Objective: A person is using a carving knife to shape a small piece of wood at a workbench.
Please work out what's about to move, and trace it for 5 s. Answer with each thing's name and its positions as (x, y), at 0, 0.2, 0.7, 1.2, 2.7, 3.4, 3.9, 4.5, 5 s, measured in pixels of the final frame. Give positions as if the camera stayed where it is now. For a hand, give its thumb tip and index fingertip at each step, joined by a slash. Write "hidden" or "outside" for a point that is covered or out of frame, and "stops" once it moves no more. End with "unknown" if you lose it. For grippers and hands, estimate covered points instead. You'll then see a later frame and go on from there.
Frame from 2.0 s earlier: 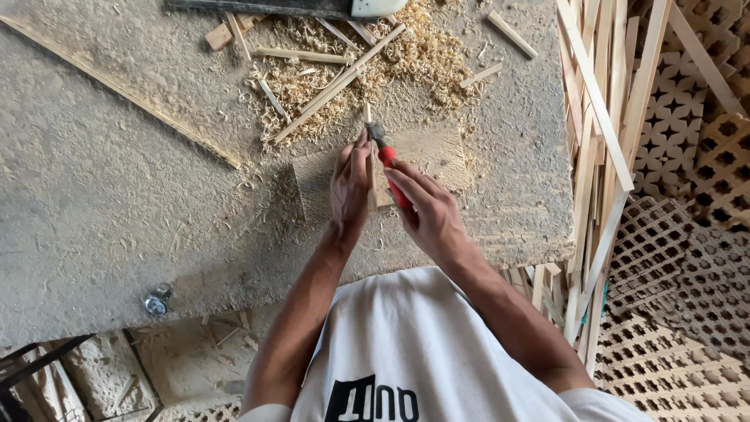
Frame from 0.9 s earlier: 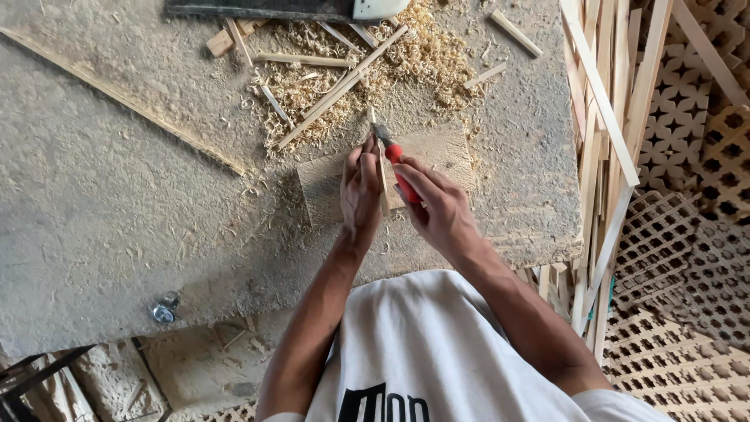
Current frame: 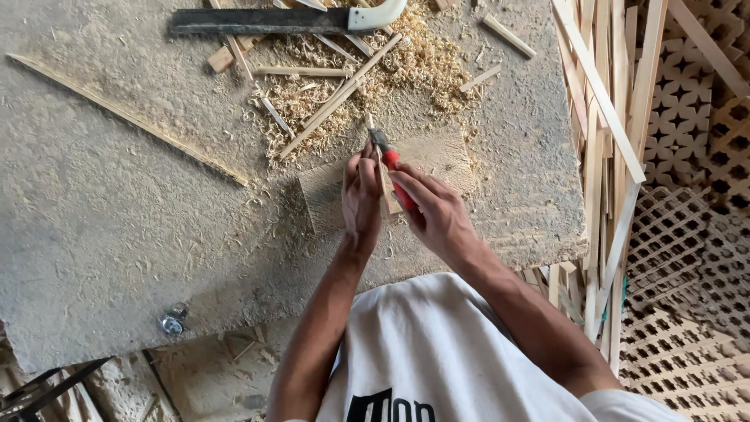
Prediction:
red-handled chisel: (394, 166) (391, 162) (393, 165) (390, 162) (390, 155) (391, 155) (391, 142) (407, 151) (402, 153)
left hand: (379, 168)/(378, 168) (378, 166)/(377, 167) (379, 168)/(376, 169) (378, 172)/(377, 159) (378, 172)/(372, 163) (375, 170)/(375, 164) (378, 164)/(380, 164) (364, 166)/(374, 155) (377, 166)/(374, 153)
right hand: (398, 197)/(385, 176) (397, 191)/(383, 172) (396, 194)/(383, 173) (391, 192)/(381, 172) (392, 185)/(384, 163) (394, 186)/(382, 164) (393, 173)/(380, 153) (411, 181)/(403, 156) (403, 182)/(396, 162)

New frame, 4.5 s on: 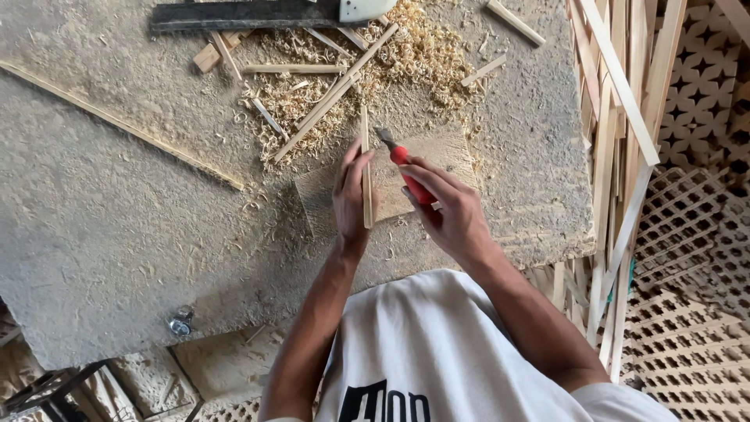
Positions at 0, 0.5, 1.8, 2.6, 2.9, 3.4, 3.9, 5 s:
short thin wooden stick: (367, 166) (371, 167) (378, 166) (378, 165) (378, 165) (381, 168) (381, 169) (350, 165)
left hand: (360, 171)/(371, 159) (374, 171)/(371, 157) (379, 170)/(375, 153) (376, 172)/(373, 156) (376, 169)/(376, 154) (377, 172)/(375, 157) (378, 171)/(377, 158) (347, 180)/(350, 158)
right hand: (409, 193)/(399, 169) (400, 194)/(392, 174) (405, 191)/(397, 173) (402, 201)/(395, 181) (402, 195)/(392, 178) (401, 200)/(394, 180) (400, 189)/(392, 171) (415, 179)/(415, 148)

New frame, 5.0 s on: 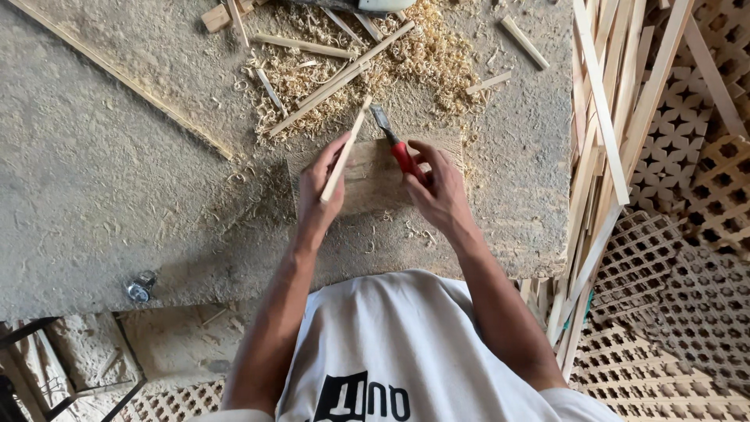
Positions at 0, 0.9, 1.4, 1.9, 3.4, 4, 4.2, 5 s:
red-handled chisel: (401, 150) (406, 120) (388, 96) (386, 102) (383, 107) (383, 106) (384, 107) (385, 96)
short thin wooden stick: (346, 150) (361, 116) (368, 86) (368, 84) (359, 91) (353, 98) (354, 101) (364, 110)
left hand: (341, 165)/(347, 143) (363, 99)/(371, 97) (366, 65)/(380, 77) (377, 71)/(383, 68) (364, 70)/(374, 80) (367, 71)/(369, 95) (367, 72)/(371, 98) (381, 79)/(386, 113)
right hand: (408, 174)/(413, 144) (408, 156)/(413, 114) (385, 135)/(398, 89) (390, 139)/(401, 99) (384, 144)/(394, 104) (383, 143)/(393, 103) stops

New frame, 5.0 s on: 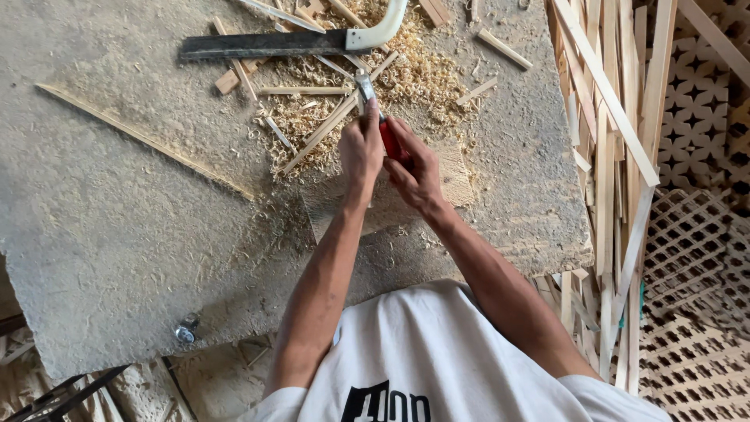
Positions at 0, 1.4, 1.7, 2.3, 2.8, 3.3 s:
left hand: (374, 106)/(384, 135) (363, 101)/(363, 139) (367, 104)/(374, 138) (362, 105)/(372, 135) (368, 110)/(373, 147) (355, 101)/(375, 119)

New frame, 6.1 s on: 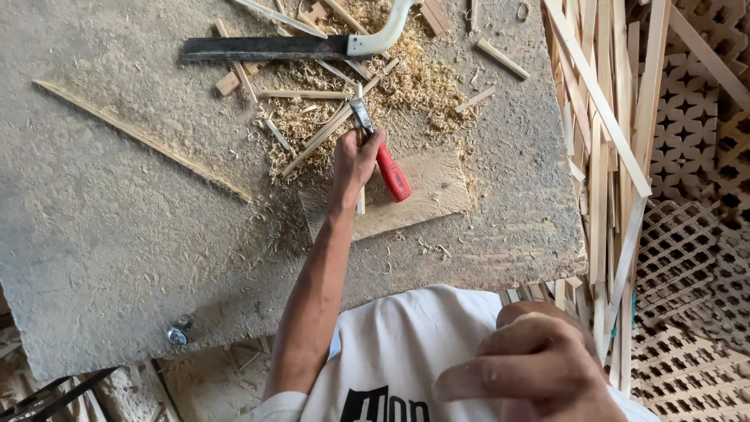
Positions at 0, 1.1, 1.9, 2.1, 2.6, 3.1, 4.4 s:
left hand: (383, 133)/(375, 149) (354, 123)/(367, 134) (357, 128)/(364, 145) (360, 127)/(368, 147) (365, 124)/(374, 151) (368, 126)/(381, 157) (369, 125)/(378, 156)
right hand: (508, 403)/(449, 402) (385, 177)/(387, 140) (385, 185)/(383, 147) (385, 184)/(384, 145) (385, 178)/(386, 140) stops

